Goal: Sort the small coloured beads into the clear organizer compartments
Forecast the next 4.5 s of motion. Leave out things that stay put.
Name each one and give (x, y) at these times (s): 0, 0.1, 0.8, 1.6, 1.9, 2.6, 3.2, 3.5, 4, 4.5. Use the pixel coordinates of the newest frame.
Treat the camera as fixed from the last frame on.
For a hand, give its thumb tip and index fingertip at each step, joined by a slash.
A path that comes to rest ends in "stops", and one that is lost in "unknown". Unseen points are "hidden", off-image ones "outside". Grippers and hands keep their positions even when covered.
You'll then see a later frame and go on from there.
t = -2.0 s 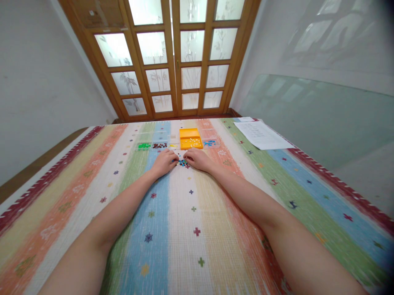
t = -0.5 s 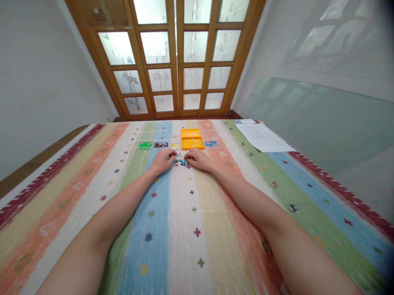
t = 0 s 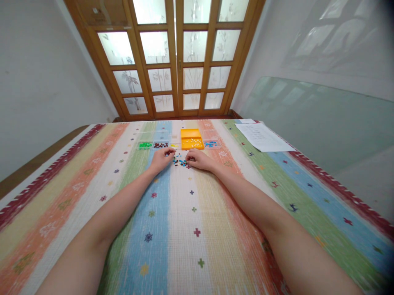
small blue bead: hidden hidden (196, 147) (213, 141) hidden hidden hidden hidden hidden hidden
small blue bead: hidden hidden hidden hidden hidden hidden (188, 155) (193, 147) (212, 141) hidden
left hand: (173, 154)/(176, 153) (173, 153)/(175, 151) (185, 143)/(186, 141) (174, 156)/(176, 155) stops
right hand: (188, 162)/(188, 163) (188, 162)/(187, 163) (197, 149)/(197, 151) (214, 141)/(213, 142) (205, 143)/(204, 144) (186, 159)/(182, 155) (190, 155)/(188, 157) (195, 150)/(193, 151) (214, 141)/(212, 139) (191, 154)/(188, 155)

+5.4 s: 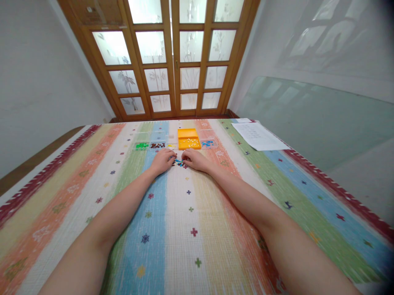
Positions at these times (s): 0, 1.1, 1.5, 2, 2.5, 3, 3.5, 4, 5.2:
small dark red bead: hidden hidden hidden hidden (178, 156) (172, 149) (159, 143) hidden hidden
left hand: (175, 158)/(178, 159) (182, 161)/(186, 160) (176, 155)/(179, 153) (178, 158)/(182, 159) (177, 157)/(181, 158) (171, 152)/(175, 151) (159, 147)/(163, 144) (172, 155)/(176, 153) (187, 160)/(185, 156)
right hand: (185, 161)/(183, 161) (206, 142)/(204, 140) (202, 144)/(199, 143) (199, 146)/(196, 145) (199, 146)/(196, 146) (197, 147)/(194, 147) (188, 155)/(185, 155) (186, 157)/(185, 158) (199, 144)/(197, 145)

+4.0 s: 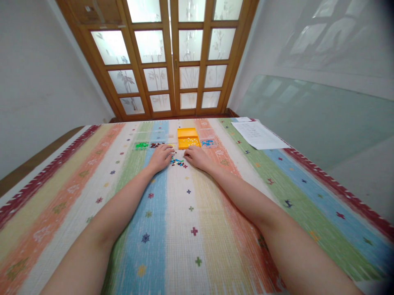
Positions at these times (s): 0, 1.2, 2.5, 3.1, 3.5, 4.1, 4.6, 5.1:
left hand: (172, 155)/(176, 153) (187, 160)/(185, 156) (174, 159)/(175, 157) (173, 157)/(176, 157) (172, 156)/(175, 156) stops
right hand: (186, 156)/(185, 158) (199, 144)/(197, 144) (185, 158)/(183, 158) (181, 161)/(179, 159) (180, 162)/(179, 160) (181, 161)/(181, 162) stops

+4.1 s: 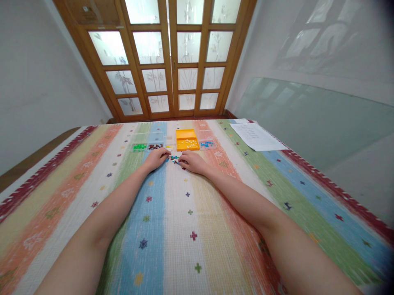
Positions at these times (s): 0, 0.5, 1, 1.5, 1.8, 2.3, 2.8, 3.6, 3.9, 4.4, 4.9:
small blue bead: hidden hidden (180, 161) (198, 142) (207, 139) (206, 141) hidden hidden hidden hidden hidden
left hand: (168, 156)/(171, 156) (169, 157)/(172, 158) (169, 157)/(172, 158) (170, 157)/(173, 158) (169, 157)/(172, 158) (168, 157)/(172, 158) (169, 157)/(173, 158) (180, 164)/(185, 164) stops
right hand: (180, 163)/(179, 164) (181, 161)/(181, 163) (181, 163)/(180, 165) (199, 144)/(197, 144) (209, 141)/(206, 140) (208, 143)/(205, 140) (209, 141)/(206, 138) (198, 146)/(194, 145) stops

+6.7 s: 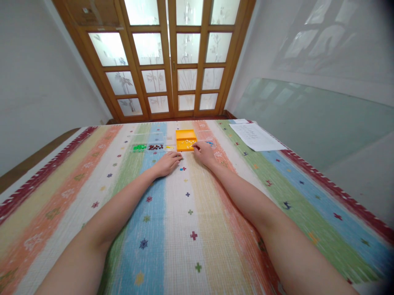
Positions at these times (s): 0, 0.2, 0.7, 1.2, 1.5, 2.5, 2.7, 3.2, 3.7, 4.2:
small green bead: hidden hidden hidden hidden hidden (169, 149) (151, 144) (140, 143) hidden hidden
left hand: (180, 162)/(185, 160) (179, 161)/(184, 160) (175, 156)/(180, 156) (160, 146)/(164, 144) (176, 159)/(179, 157) (168, 151)/(169, 151) (151, 145)/(151, 144) (145, 144)/(143, 141) (171, 158)/(173, 159) (172, 159)/(173, 160)
right hand: (196, 148)/(193, 148) (196, 148)/(192, 148) (196, 148)/(192, 148) (196, 148)/(192, 148) (195, 148)/(192, 148) (196, 149)/(192, 149) (196, 149)/(192, 149) (193, 151)/(189, 151) (189, 154)/(185, 154) (189, 154)/(184, 154)

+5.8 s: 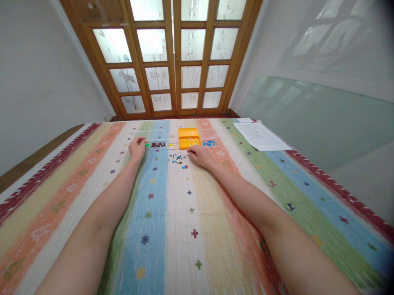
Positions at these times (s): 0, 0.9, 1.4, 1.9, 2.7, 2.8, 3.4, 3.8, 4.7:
small green bead: hidden (173, 157) (159, 143) hidden hidden hidden hidden hidden hidden
small blue bead: hidden hidden hidden hidden hidden (184, 157) (208, 140) (212, 140) hidden
left hand: (146, 142)/(148, 139) (173, 158)/(173, 159) (159, 145)/(160, 145) unknown
right hand: (191, 153)/(187, 153) (191, 153)/(187, 153) (191, 153)/(187, 153) (186, 157)/(182, 155) (185, 159)/(183, 159) (185, 159)/(184, 159) (209, 140)/(208, 139) (212, 139)/(211, 139) (206, 141)/(204, 143)

